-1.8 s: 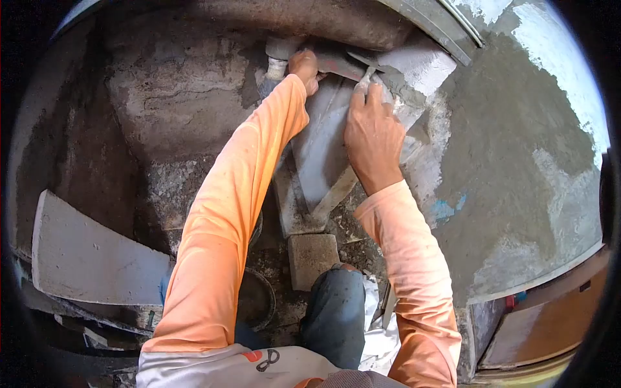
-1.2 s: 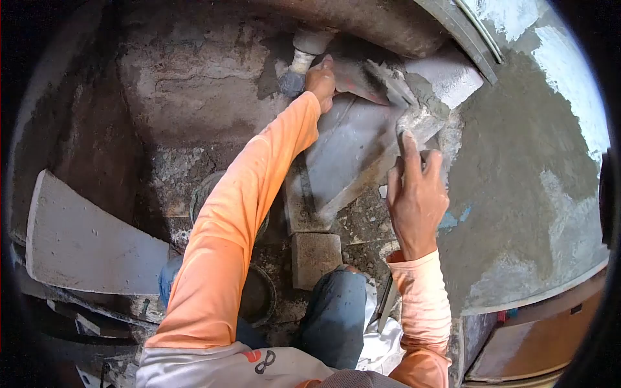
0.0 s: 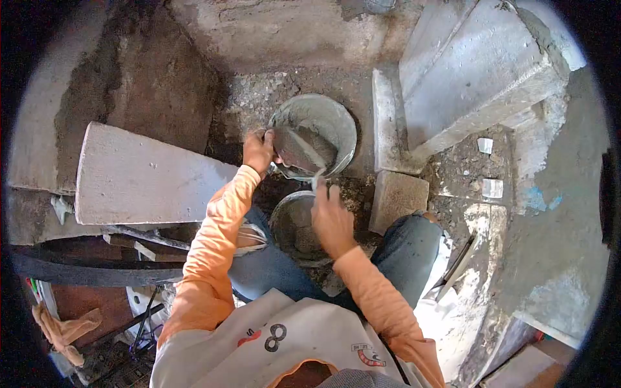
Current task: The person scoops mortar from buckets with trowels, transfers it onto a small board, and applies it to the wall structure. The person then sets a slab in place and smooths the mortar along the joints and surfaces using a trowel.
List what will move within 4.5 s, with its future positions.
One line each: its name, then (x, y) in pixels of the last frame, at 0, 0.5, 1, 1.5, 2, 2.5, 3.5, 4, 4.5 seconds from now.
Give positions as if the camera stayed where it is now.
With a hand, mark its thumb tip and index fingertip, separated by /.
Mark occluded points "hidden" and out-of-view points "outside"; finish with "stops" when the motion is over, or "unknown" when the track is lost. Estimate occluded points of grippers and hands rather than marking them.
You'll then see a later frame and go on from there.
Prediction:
pointed metal trowel with pale handle: (310, 158) (348, 130) outside outside (495, 5) (460, 18) (391, 94) (310, 144) (310, 147)
small red mortar-covered board: (294, 150) (292, 141) (308, 137) (302, 136) (301, 134) (300, 136) (271, 120) (248, 109) (257, 106)
left hand: (273, 132)/(277, 137) (271, 125)/(270, 127) (293, 125)/(291, 128) (290, 125)/(288, 128) (289, 124)/(288, 125) (289, 124)/(290, 124) (251, 111)/(252, 112) (225, 111)/(230, 115) (225, 115)/(225, 114)
right hand: (319, 206)/(324, 184) (359, 184)/(373, 164) (512, 32)/(511, 4) (489, 2)/outside (517, 52)/(519, 22) (472, 54)/(477, 41) (450, 173)/(444, 124) (325, 151)/(328, 148) (328, 162)/(337, 149)

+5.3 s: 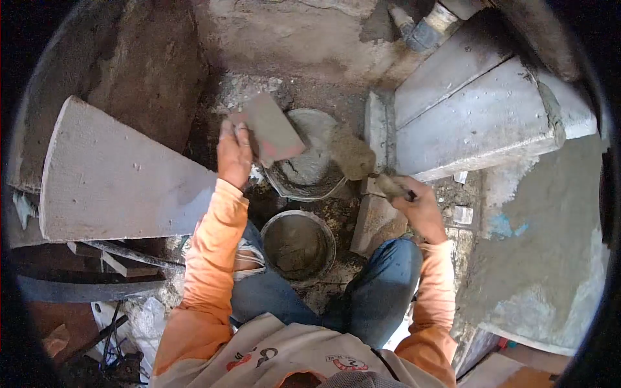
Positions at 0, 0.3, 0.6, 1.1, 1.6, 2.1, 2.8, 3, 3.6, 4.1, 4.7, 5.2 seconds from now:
pointed metal trowel with pale handle: (357, 160) (358, 148) (367, 147) (470, 191) (456, 243) (456, 241) (484, 205) (482, 195) (537, 110) (522, 130) (540, 82) (527, 60)
small red mortar-covered board: (270, 129) (311, 133) (319, 133) (410, 110) (495, 59) (498, 59) (497, 40) (497, 39) (502, 41) (502, 38) (506, 49) (493, 31)
left hand: (242, 125)/(240, 123) (284, 127)/(290, 128) (285, 128)/(287, 127) (375, 82)/(381, 81) (470, 30)/(474, 34) (475, 31)/(478, 35) (470, 17)/(475, 21) (471, 16)/(474, 19) (470, 10)/(479, 14) (476, 12)/(480, 11) (468, 5)/(479, 8) (480, 9)/(494, 17)
right hand: (392, 203)/(392, 180) (383, 205)/(389, 176) (384, 205)/(393, 177) (438, 242)/(453, 231) (431, 282)/(443, 273) (433, 281)/(443, 272) (452, 263)/(468, 249) (450, 255)/(466, 240) (510, 172)/(527, 153) (491, 189)/(513, 173) (514, 132)/(528, 112) (508, 78)/(517, 66)

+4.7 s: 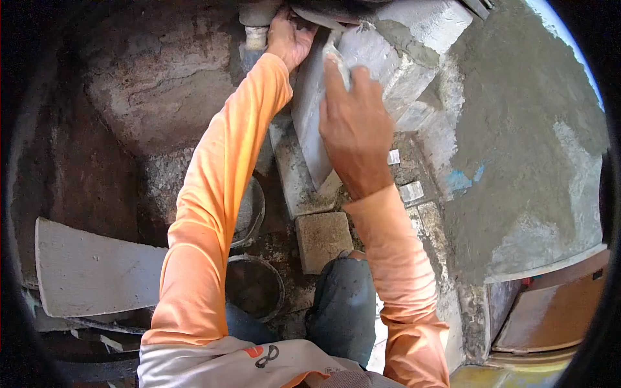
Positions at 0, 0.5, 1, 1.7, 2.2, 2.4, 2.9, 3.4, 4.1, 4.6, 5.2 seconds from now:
pointed metal trowel with pale handle: (329, 24) (325, 14) (347, 13) (326, 13) (343, 9) (344, 12) (346, 12) (346, 14) (294, 7) (350, 14) (365, 13)
small red mortar-covered board: (342, 16) (313, 10) (324, 8) (317, 8) (324, 8) (323, 7) (325, 6) (330, 8) (342, 10) (328, 7) (334, 9)
right hand: (333, 93)/(335, 62) (314, 46)/(321, 28) (340, 48)/(349, 38) (323, 60)/(326, 44) (338, 34)/(343, 26) (342, 43)/(348, 36) (341, 45)/(349, 30) (354, 63)/(355, 46) (291, 33)/(302, 25) (363, 63)/(366, 48) (385, 64)/(384, 43)

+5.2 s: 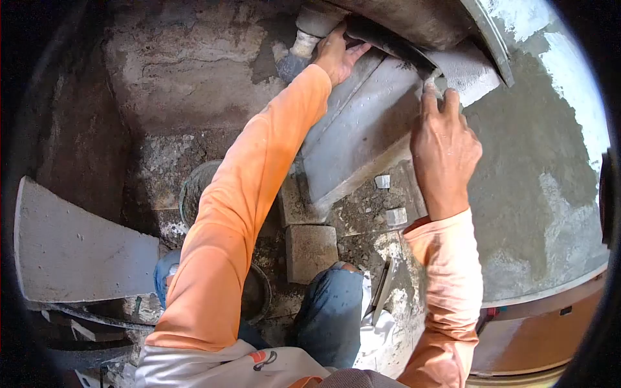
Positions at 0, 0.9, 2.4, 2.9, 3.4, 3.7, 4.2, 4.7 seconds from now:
pointed metal trowel with pale handle: (430, 66) (449, 91) (248, 213) (357, 94) (378, 70) (400, 89) (355, 81) (387, 41)
small red mortar-covered board: (383, 40) (373, 44) (214, 194) (209, 190) (215, 188) stops
left hand: (340, 27)/(351, 22) (339, 37)/(347, 39) (205, 205)/(198, 200) (197, 201)/(191, 198) (201, 202)/(195, 201) (205, 200)/(199, 199) (200, 200)/(195, 198) (205, 197)/(199, 193)
right hand: (433, 113)/(437, 96) (445, 171)/(461, 142) (261, 257)/(269, 239) (333, 142)/(355, 123) (345, 96)/(372, 84) (360, 123)/(388, 114) (338, 130)/(359, 114) (388, 58)/(391, 57)

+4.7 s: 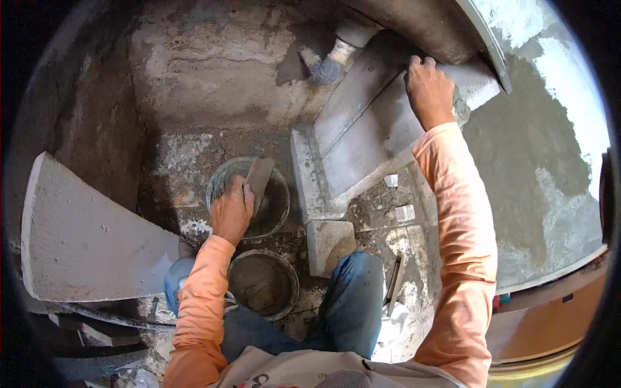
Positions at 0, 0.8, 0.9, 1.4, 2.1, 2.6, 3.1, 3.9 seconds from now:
pointed metal trowel with pale handle: (415, 56) (446, 92) (448, 90) (410, 55) (442, 87) (393, 142) (389, 73) (398, 119)
right hand: (416, 71)/(417, 69) (473, 104)/(482, 103) (483, 116)/(482, 105) (414, 65)/(417, 64) (470, 99)/(469, 94) (408, 198)/(419, 181) (364, 91)/(380, 89) (371, 155)/(383, 150)

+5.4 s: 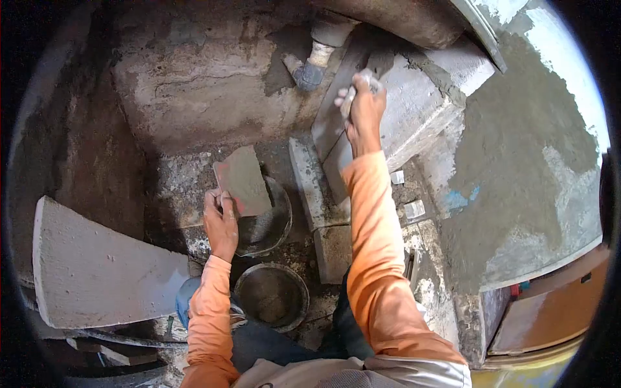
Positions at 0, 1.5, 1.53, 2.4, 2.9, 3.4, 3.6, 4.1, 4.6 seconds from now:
pointed metal trowel with pale handle: (376, 68) (391, 136) (353, 161) (249, 224) (251, 222) (280, 176) (277, 179) (342, 180) (329, 197)
small red mortar-covered board: (243, 181) (235, 175) (231, 174) (195, 178) (197, 176) (220, 183) (236, 185) (258, 184) (278, 173)
left hand: (225, 194)/(226, 196) (220, 190)/(219, 191) (217, 190)/(216, 192) (188, 197)/(188, 195) (188, 197)/(188, 193) (204, 197)/(205, 194) (221, 196)/(220, 193) (236, 194)/(238, 187) (251, 188)/(250, 174)
right hand: (359, 77)/(361, 77) (374, 185)/(375, 172) (358, 201)/(362, 185) (257, 228)/(265, 223) (278, 219)/(281, 220) (325, 208)/(317, 196) (317, 211)/(311, 190) (355, 223)/(359, 210) (348, 229)/(349, 219)

